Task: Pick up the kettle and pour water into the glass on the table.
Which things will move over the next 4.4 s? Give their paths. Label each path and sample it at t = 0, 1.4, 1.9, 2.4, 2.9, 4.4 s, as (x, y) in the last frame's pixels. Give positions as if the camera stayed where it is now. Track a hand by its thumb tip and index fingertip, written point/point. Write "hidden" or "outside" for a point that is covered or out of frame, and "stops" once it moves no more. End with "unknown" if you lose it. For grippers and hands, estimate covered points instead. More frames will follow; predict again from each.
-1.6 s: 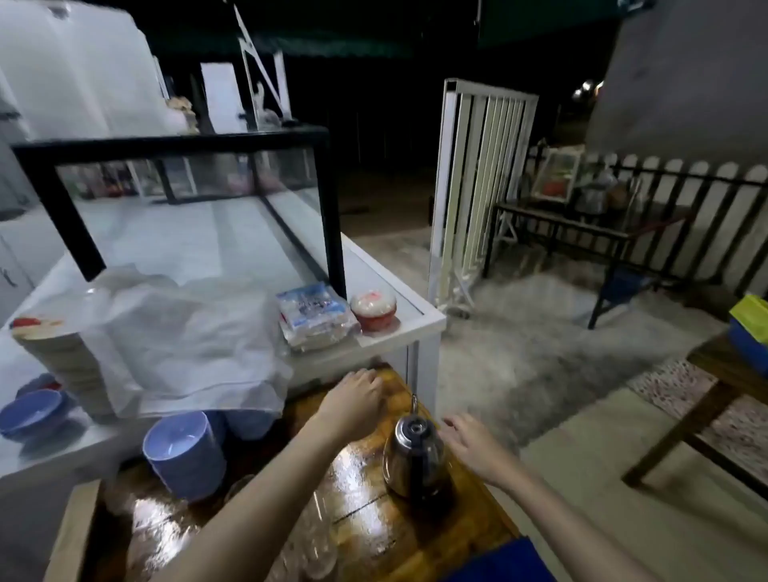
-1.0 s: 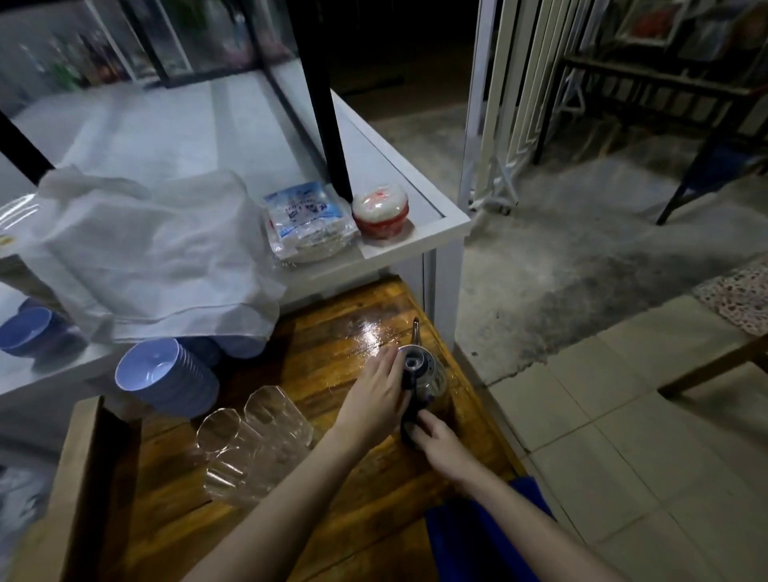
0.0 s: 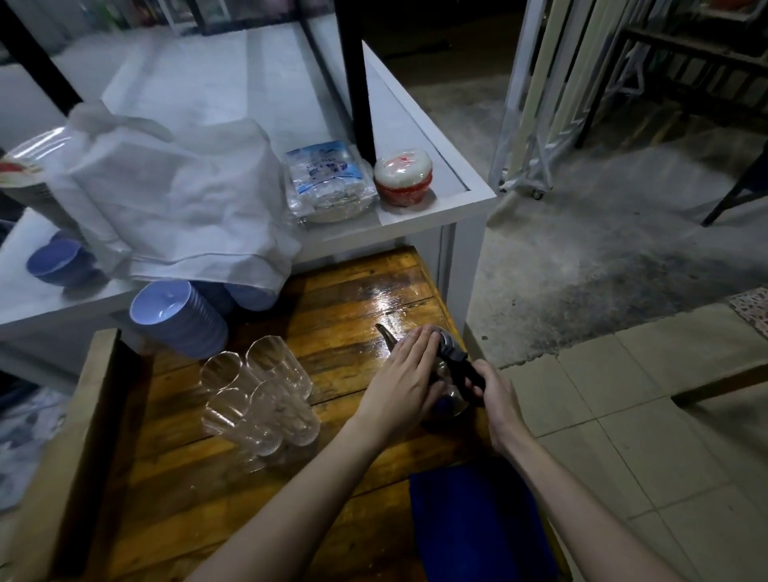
steel kettle with black handle: (439, 377) (355, 400) (352, 397) (350, 389) (352, 383) (355, 382)
left hand: (445, 377)/(435, 329) (334, 410)/(312, 353) (325, 405)/(303, 352) (316, 401)/(298, 352) (319, 395)/(302, 348) (323, 398)/(296, 351)
right hand: (475, 364)/(461, 369) (375, 340)/(369, 370) (366, 332)/(367, 364) (360, 325)/(361, 359) (359, 319)/(363, 351) (349, 316)/(355, 347)

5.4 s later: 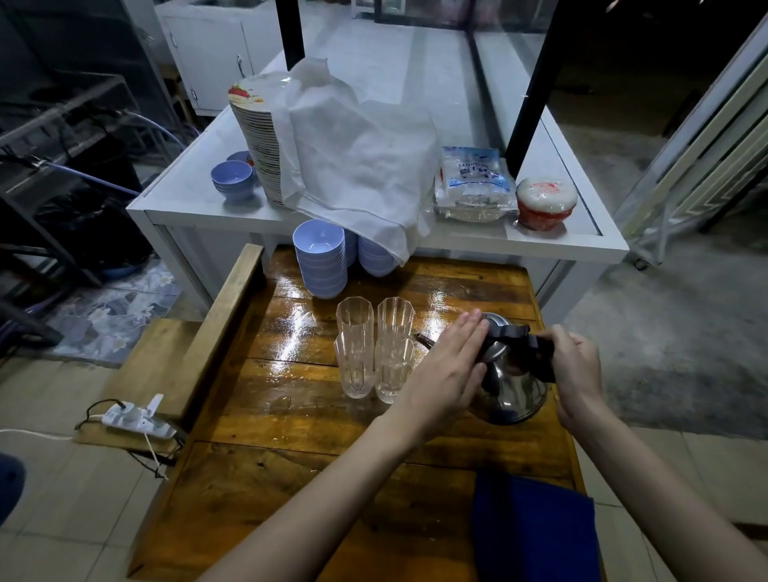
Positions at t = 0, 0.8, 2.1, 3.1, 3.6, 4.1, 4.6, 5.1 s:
steel kettle with black handle: (505, 372) (463, 348) (451, 344) (450, 336) (448, 335) (457, 347) (455, 348) (476, 348)
left hand: (481, 358)/(482, 315) (424, 346)/(423, 295) (414, 349)/(402, 295) (411, 346)/(401, 293) (410, 345)/(400, 293) (417, 352)/(410, 300) (415, 345)/(413, 294) (456, 321)/(462, 278)
right hand: (541, 331)/(530, 347) (488, 295)/(485, 324) (464, 285)/(461, 315) (455, 276)/(451, 308) (456, 274)/(455, 308) (468, 288)/(462, 319) (475, 291)/(469, 322) (527, 303)/(509, 316)

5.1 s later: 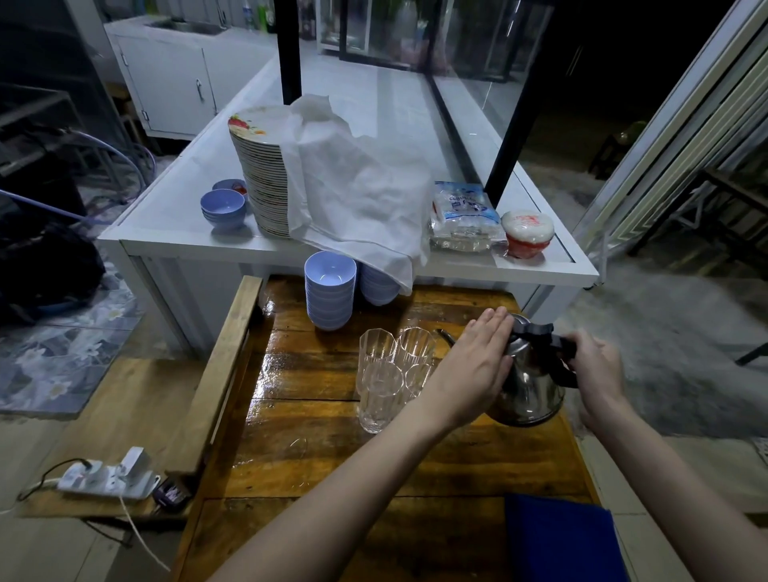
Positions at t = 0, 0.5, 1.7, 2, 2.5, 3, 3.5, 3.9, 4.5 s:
steel kettle with black handle: (523, 376) (525, 342) (510, 323) (508, 321) (506, 319) (508, 321) (518, 334) (505, 342) (461, 319)
left hand: (507, 351)/(504, 310) (491, 342)/(475, 297) (481, 335)/(457, 291) (478, 337)/(453, 292) (478, 337)/(451, 292) (481, 340)/(455, 293) (487, 345)/(469, 297) (478, 330)/(471, 285) (435, 335)/(408, 289)
right hand: (564, 331)/(551, 344) (534, 292)/(540, 317) (509, 271)/(513, 295) (504, 270)/(503, 293) (499, 268)/(498, 289) (506, 271)/(509, 296) (524, 285)/(528, 311) (532, 296)/(523, 322) (457, 267)/(461, 291)

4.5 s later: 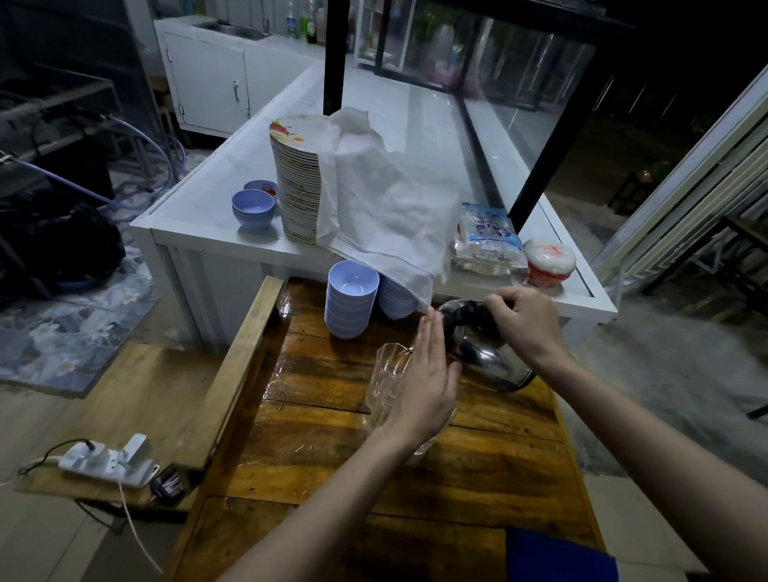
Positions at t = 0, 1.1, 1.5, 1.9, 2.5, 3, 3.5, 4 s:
steel kettle with black handle: (486, 344) (471, 327) (468, 323) (472, 322) (464, 320) (456, 316) (449, 315) (456, 321)
left hand: (459, 357)/(435, 309) (449, 348)/(417, 307) (447, 347)/(414, 306) (449, 347)/(416, 306) (445, 350)/(410, 306) (439, 350)/(402, 304) (430, 349)/(392, 306) (434, 347)/(402, 304)
right hand: (487, 293)/(487, 317) (458, 277)/(462, 298) (454, 276)/(463, 297) (455, 274)/(464, 294) (441, 273)/(457, 294) (434, 272)/(450, 292) (425, 273)/(441, 291) (442, 273)/(453, 297)

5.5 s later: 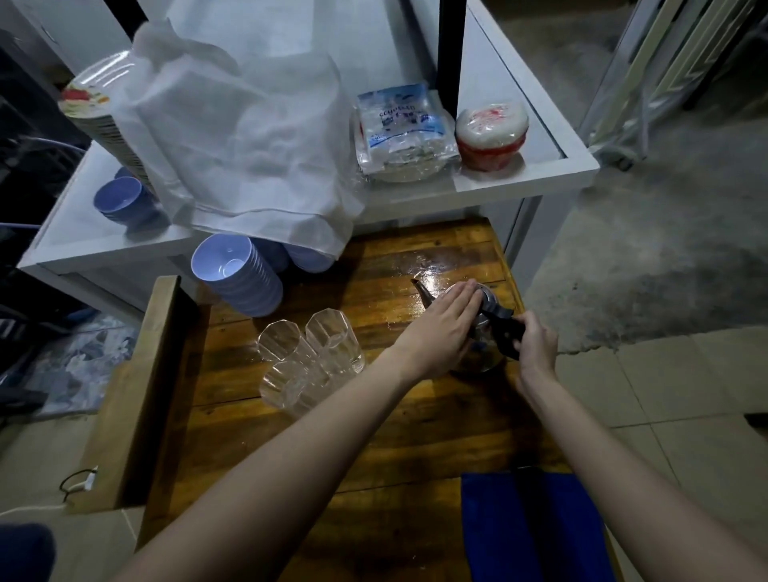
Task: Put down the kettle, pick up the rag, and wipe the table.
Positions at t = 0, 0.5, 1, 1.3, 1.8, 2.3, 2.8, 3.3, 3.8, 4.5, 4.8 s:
folded blue rag: (533, 529) (533, 529) (533, 529) (530, 552) (461, 563) outside (377, 572) (279, 574) (432, 552) (252, 581) outside
left hand: (473, 332)/(479, 285) (472, 333)/(490, 290) (434, 471)/(446, 437) (334, 549)/(336, 513) (187, 571)/(177, 540) (183, 541)/(171, 511) (183, 537)/(161, 510) stops
right hand: (521, 317)/(511, 321) (527, 321)/(513, 328) (492, 483)/(498, 458) (489, 536)/(540, 497) (420, 553)/(458, 488) outside/(434, 545) outside/(382, 505) (285, 571)/(267, 529) (412, 542)/(434, 478) outside/(242, 540) outside/(297, 559)

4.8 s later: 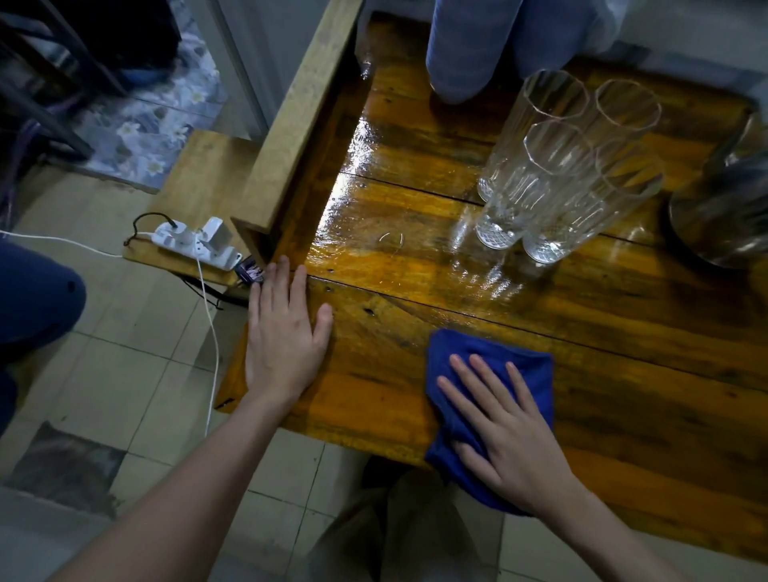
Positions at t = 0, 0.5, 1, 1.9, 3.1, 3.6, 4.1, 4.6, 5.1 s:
folded blue rag: (490, 414) (409, 358) (360, 304) (366, 234) (384, 178) (395, 263) (415, 272) (399, 207) (391, 147)
left hand: (324, 301)/(297, 265) (320, 302)/(297, 260) (305, 297)/(293, 262) (316, 301)/(297, 265) stops
right hand: (450, 434)/(445, 373) (374, 387)/(365, 333) (322, 335)/(322, 279) (323, 260)/(339, 203) (351, 176)/(357, 141) (361, 279)/(367, 234) (370, 286)/(394, 231) (356, 215)/(387, 165) (352, 148)/(379, 111)

